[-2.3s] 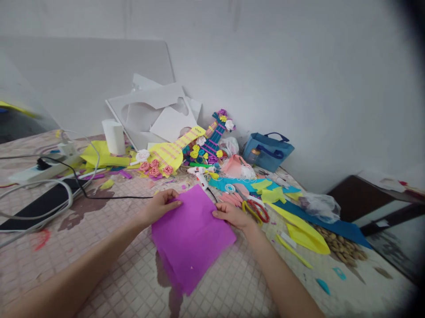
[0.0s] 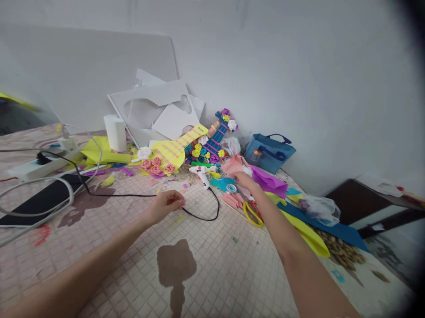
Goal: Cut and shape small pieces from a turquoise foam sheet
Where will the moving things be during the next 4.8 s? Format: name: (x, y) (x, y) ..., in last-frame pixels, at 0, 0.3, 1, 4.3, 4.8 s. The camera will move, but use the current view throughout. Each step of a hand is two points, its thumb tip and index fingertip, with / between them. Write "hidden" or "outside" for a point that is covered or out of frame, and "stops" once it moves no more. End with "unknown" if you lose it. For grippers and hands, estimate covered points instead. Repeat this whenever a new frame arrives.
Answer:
turquoise foam sheet: (229, 185) (237, 179) (254, 165) (180, 228) (181, 228)

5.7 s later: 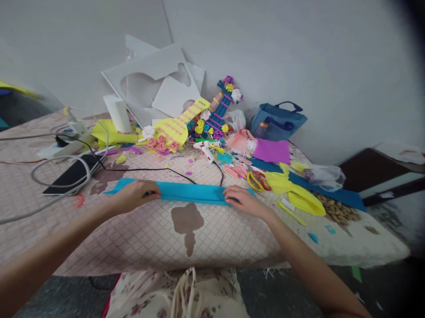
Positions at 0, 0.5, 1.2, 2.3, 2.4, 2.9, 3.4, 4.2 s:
turquoise foam sheet: (184, 192) (183, 193) (184, 194) (184, 193) (183, 193) (181, 190) (178, 192) (179, 184)
left hand: (161, 195)/(159, 199) (161, 198)/(160, 199) (158, 198)/(160, 198) (154, 197)/(159, 197) (157, 198)/(158, 198) (158, 184)/(158, 186) (159, 188)/(158, 189) (155, 162)/(154, 163)
right hand: (228, 200)/(225, 203) (227, 203)/(226, 205) (234, 203)/(233, 206) (241, 200)/(240, 203) (241, 200)/(239, 203) (244, 194)/(242, 191) (182, 209)/(176, 202) (220, 205)/(217, 208)

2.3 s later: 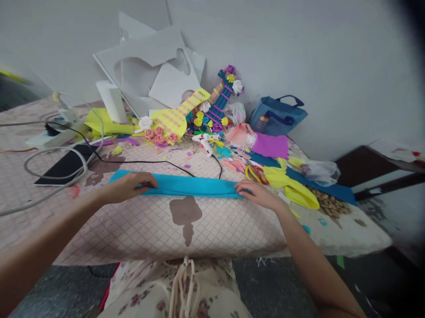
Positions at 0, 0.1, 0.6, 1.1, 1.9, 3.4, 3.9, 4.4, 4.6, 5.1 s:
turquoise foam sheet: (182, 185) (182, 185) (180, 183) (177, 184) (178, 177) (177, 189) (177, 193) stops
left hand: (152, 189)/(157, 190) (155, 190)/(156, 191) (155, 177)/(156, 178) (157, 180)/(156, 182) (152, 154)/(151, 155) (159, 201)/(161, 205) (158, 216)/(159, 221) (167, 214)/(171, 212) (165, 208)/(171, 203) unknown
right hand: (239, 193)/(238, 196) (239, 194)/(237, 196) (242, 187)/(240, 185) (181, 202)/(175, 194) (218, 198)/(215, 201) (233, 169)/(226, 168) (227, 159)/(225, 161) (254, 171)/(255, 172) (251, 173)/(252, 174) (249, 233)/(240, 216)

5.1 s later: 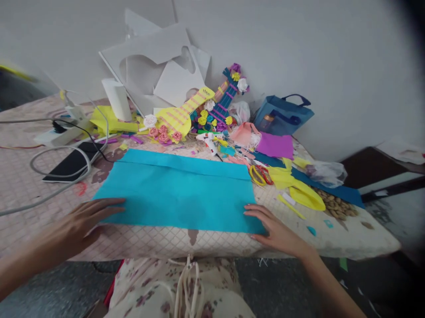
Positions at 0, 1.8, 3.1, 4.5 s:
turquoise foam sheet: (183, 191) (178, 181) stops
red and yellow scissors: (258, 173) (258, 173) (258, 173) (285, 153)
right hand: (253, 233)/(245, 216) (249, 194)/(251, 187) (254, 208)/(252, 194) (274, 149)/(275, 152)

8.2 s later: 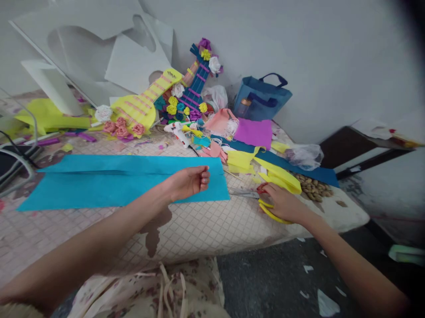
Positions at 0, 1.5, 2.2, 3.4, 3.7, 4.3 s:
left hand: (208, 168)/(207, 170) (212, 191)/(210, 182) (214, 189)/(212, 187) (213, 179)/(209, 176) stops
right hand: (259, 206)/(260, 194) (229, 181)/(229, 191) (247, 182)/(231, 191) (258, 199)/(265, 188) unknown

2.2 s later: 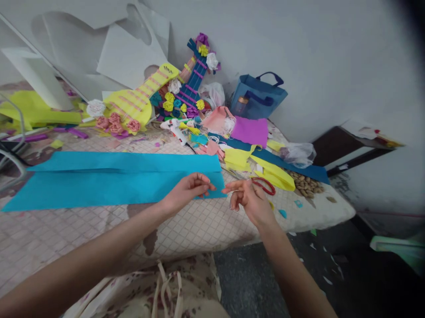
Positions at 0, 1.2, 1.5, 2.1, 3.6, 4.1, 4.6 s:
red and yellow scissors: (256, 185) (253, 187) (255, 190) (257, 194) (249, 199) stops
left hand: (212, 187)/(209, 184) (211, 177)/(207, 174) (208, 178)/(206, 176) (211, 177)/(207, 176) (215, 193)/(229, 188) stops
right hand: (244, 180)/(229, 188) (254, 196)/(261, 186) unknown

